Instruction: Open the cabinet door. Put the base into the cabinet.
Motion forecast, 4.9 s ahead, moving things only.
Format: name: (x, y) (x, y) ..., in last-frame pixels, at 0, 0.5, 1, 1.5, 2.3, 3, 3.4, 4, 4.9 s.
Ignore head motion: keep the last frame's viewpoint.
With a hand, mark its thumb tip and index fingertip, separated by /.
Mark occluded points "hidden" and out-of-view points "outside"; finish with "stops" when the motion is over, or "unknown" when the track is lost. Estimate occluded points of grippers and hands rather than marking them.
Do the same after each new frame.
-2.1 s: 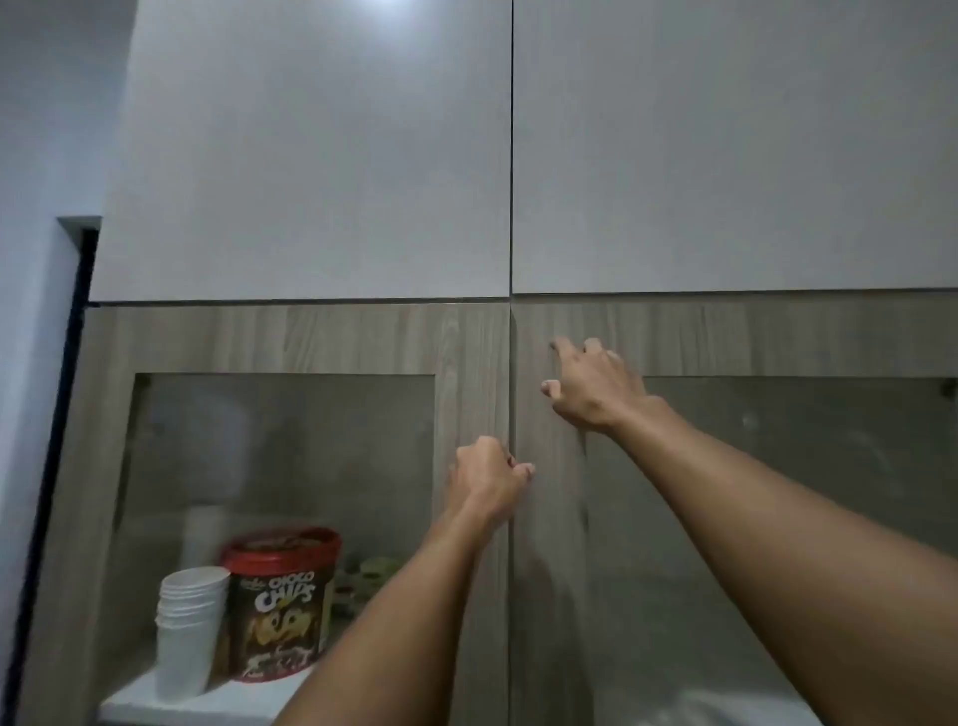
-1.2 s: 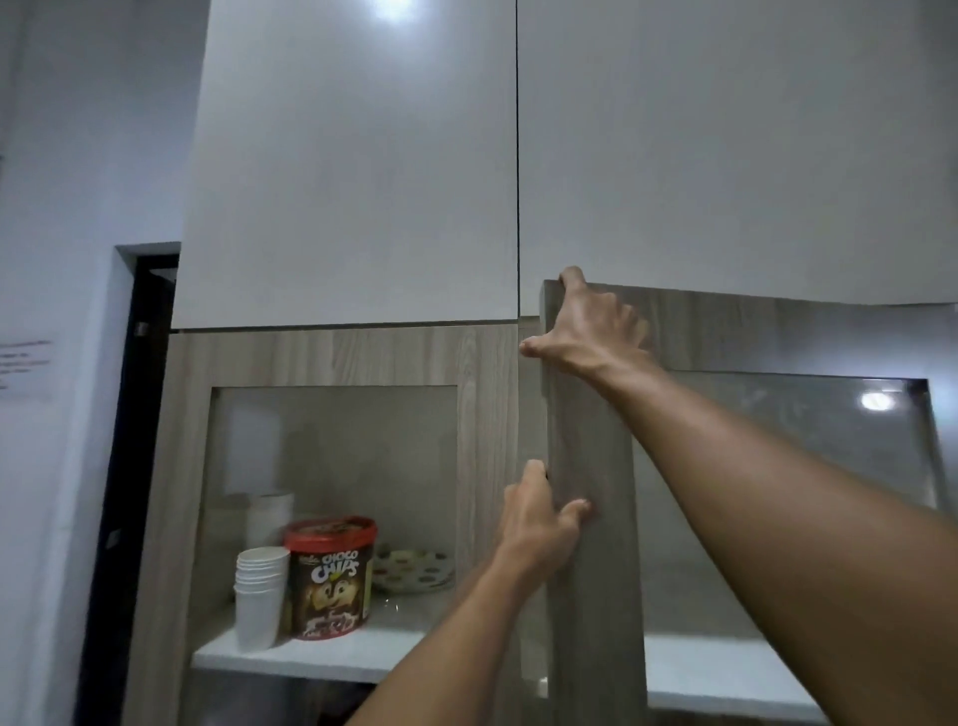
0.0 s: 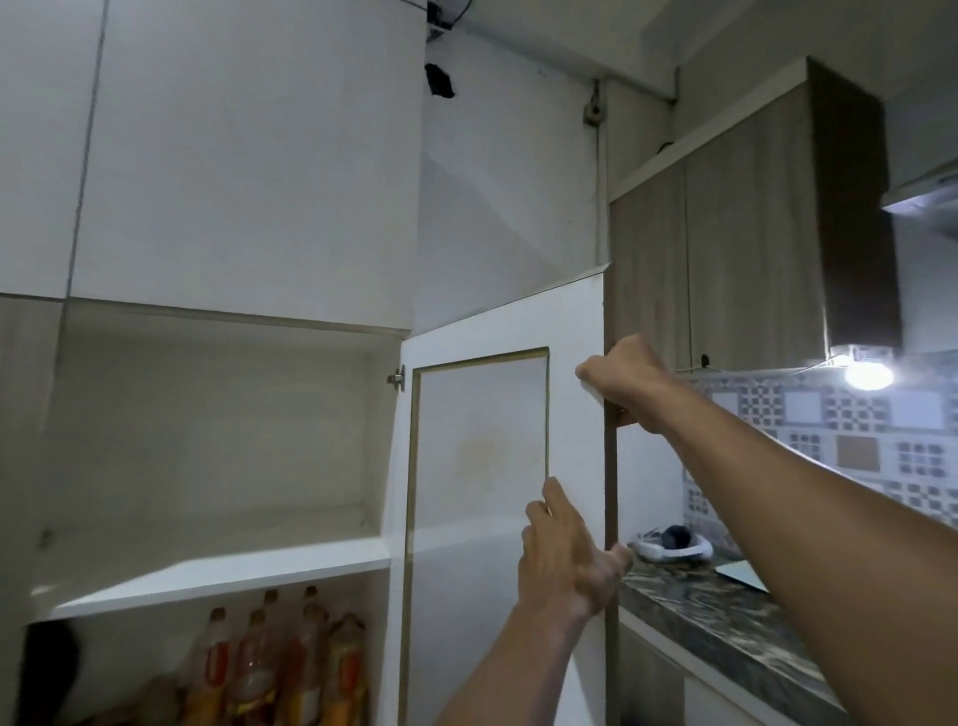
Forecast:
glass-panel cabinet door: (486, 561) (504, 605) (502, 541) stops
round black kettle base: hidden hidden outside outside outside outside outside (161, 551) (204, 545)
round black kettle base: hidden hidden outside outside outside outside outside (255, 530) (278, 534)
left hand: (636, 544)/(561, 474) (551, 528)/(511, 486) (28, 654)/outside outside outside outside outside (164, 566)/(167, 534) (203, 574)/(193, 525)
right hand: (590, 371)/(595, 378) (596, 412)/(606, 379) (141, 587)/(156, 569) outside outside outside outside (232, 574)/(269, 515) (251, 565)/(280, 524)

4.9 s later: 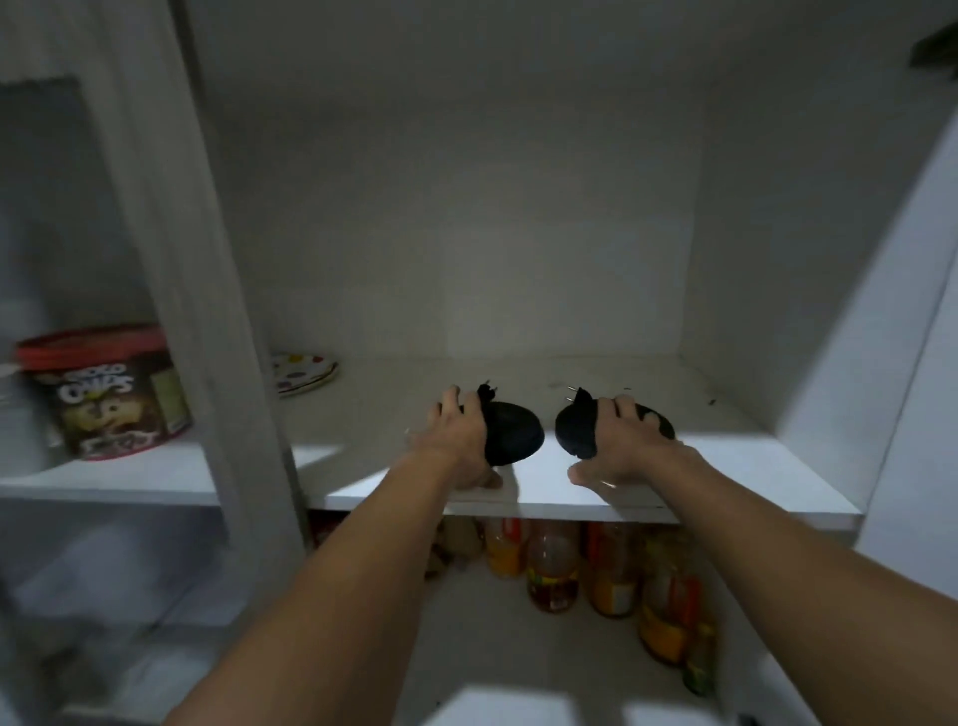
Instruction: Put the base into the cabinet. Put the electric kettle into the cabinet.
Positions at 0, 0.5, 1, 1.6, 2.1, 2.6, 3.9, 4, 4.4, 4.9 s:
round black kettle base: (494, 433) (476, 454) stops
round black kettle base: (611, 430) hidden hidden hidden hidden hidden (610, 464) stops
steel electric kettle with black handle: hidden hidden hidden hidden outside outside (620, 352) (616, 358) (611, 366) (602, 366)
left hand: (502, 485)/(473, 396) outside unknown
right hand: (570, 476)/(602, 404) outside unknown

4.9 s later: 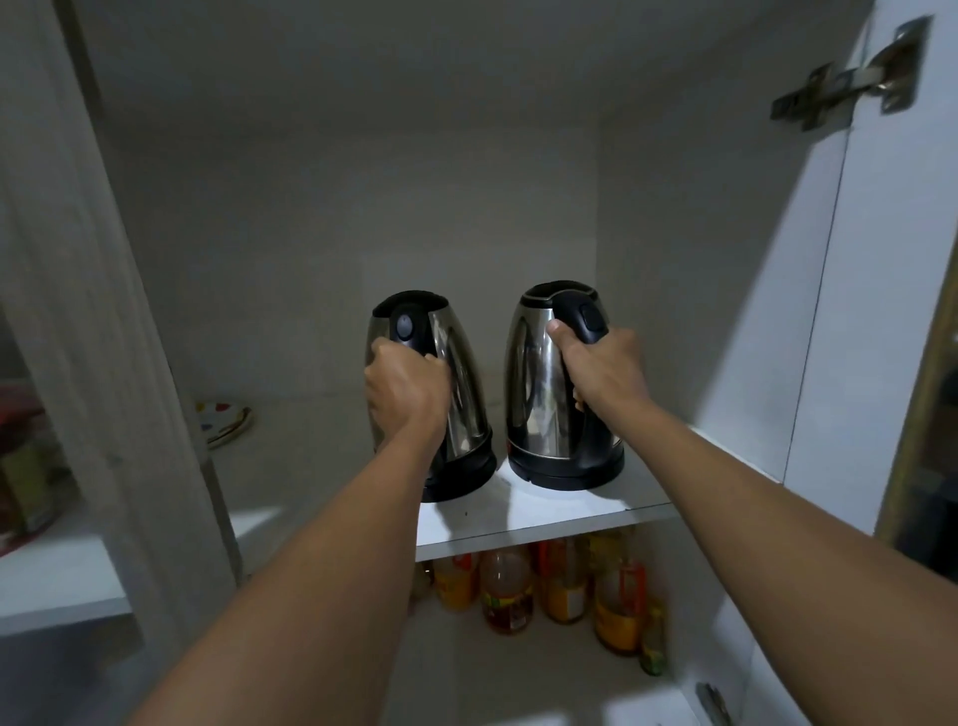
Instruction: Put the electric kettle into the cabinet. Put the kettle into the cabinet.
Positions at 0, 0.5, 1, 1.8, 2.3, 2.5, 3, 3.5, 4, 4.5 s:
round black kettle base: (457, 486) (466, 480) (466, 428) (444, 408) stops
round black kettle base: (566, 479) (555, 478) (524, 424) (516, 392) hidden hidden hidden hidden hidden (526, 399)
steel electric kettle with gray handle button: (428, 392) (424, 390) (434, 359) (430, 341) stops
steel electric kettle with black handle: (563, 382) (565, 381) (532, 350) (517, 331) hidden hidden hidden hidden hidden (514, 332)
left hand: (418, 354)/(396, 350) (450, 453)/(417, 441) (449, 403)/(425, 399) (437, 409)/(410, 409) unknown
right hand: (552, 323)/(564, 353) (553, 427)/(596, 427) (522, 386)/(548, 376) (517, 389)/(563, 376) outside/(23, 661) unknown

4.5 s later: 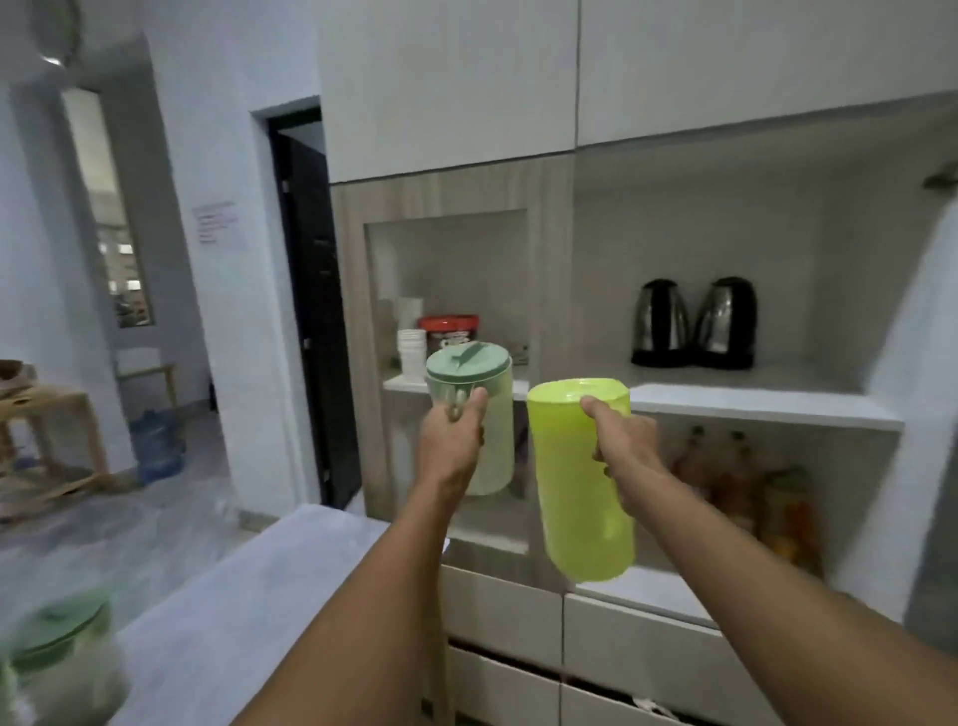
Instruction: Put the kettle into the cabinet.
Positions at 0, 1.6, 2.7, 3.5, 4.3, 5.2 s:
lime-green plastic pitcher: (581, 476) (601, 320) stops
translucent jug with green lid: (472, 416) (563, 324) stops
left hand: (481, 387)/(484, 415) (566, 314)/(560, 320) (612, 316)/(600, 331) (43, 549)/outside outside outside
right hand: (578, 390)/(590, 420) (598, 285)/(600, 303) (638, 312)/(634, 317) (187, 506)/(201, 495) outside outside

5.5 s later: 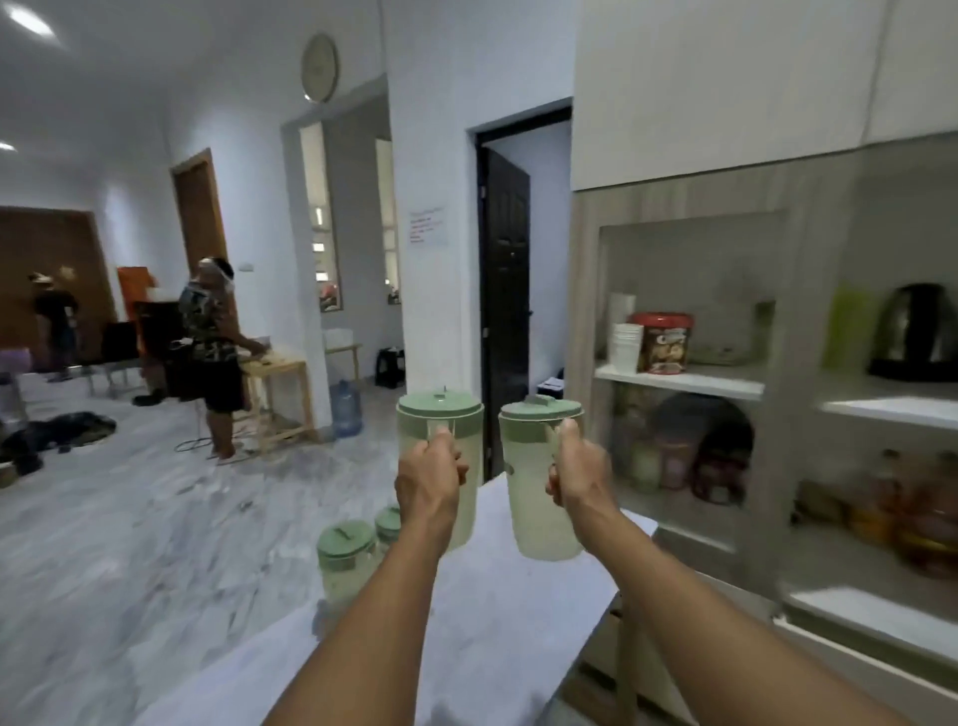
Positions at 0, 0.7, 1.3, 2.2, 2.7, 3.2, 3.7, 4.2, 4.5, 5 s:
translucent jug with green lid: (440, 467) (927, 382) outside outside outside stops
translucent jug with green lid: (542, 476) outside outside outside outside stops
left hand: (440, 429)/(465, 453) (949, 347)/outside outside outside outside outside (903, 362)/(863, 384) (614, 405)/(583, 427) (439, 467)/(413, 496) (393, 533)/(363, 560)
right hand: (565, 417)/(546, 456) outside outside outside outside outside outside (667, 388)/(661, 422) (511, 445)/(521, 467) (428, 525)/(442, 527)

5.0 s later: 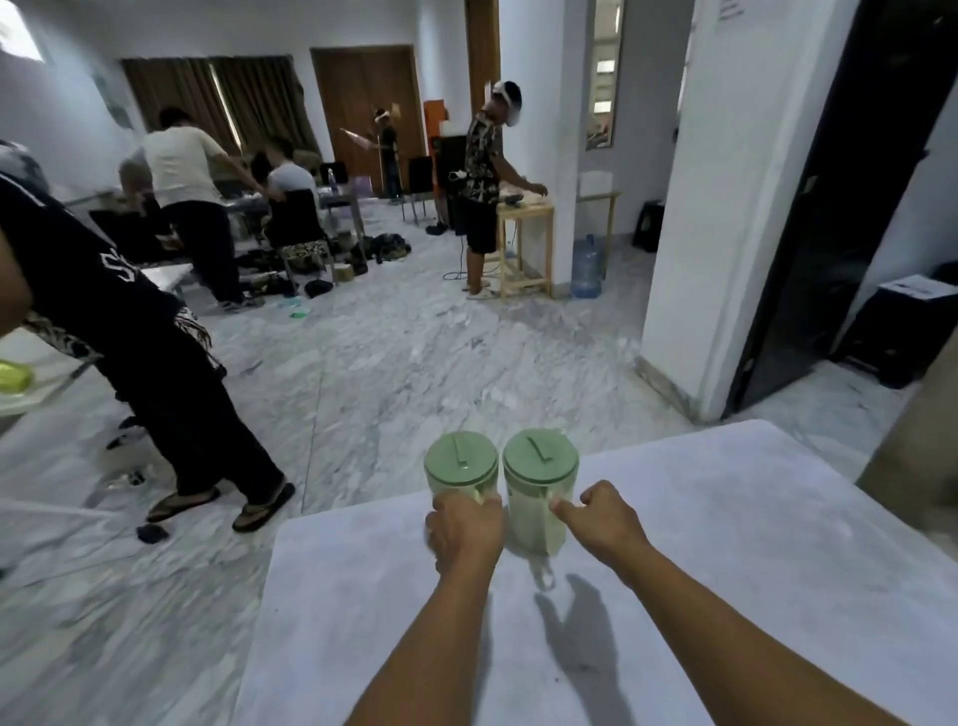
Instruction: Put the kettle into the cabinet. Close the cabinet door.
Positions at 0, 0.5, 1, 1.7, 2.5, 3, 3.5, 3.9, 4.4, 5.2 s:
translucent jug with green lid: (463, 486) (473, 492) (760, 522) hidden hidden hidden outside hidden hidden hidden
translucent jug with green lid: (539, 491) (546, 509) outside hidden hidden hidden hidden hidden hidden hidden
left hand: (492, 494)/(450, 507) (502, 472)/(514, 498) (796, 452)/(846, 522) unknown
right hand: (553, 498)/(581, 503) (538, 481)/(549, 504) outside unknown

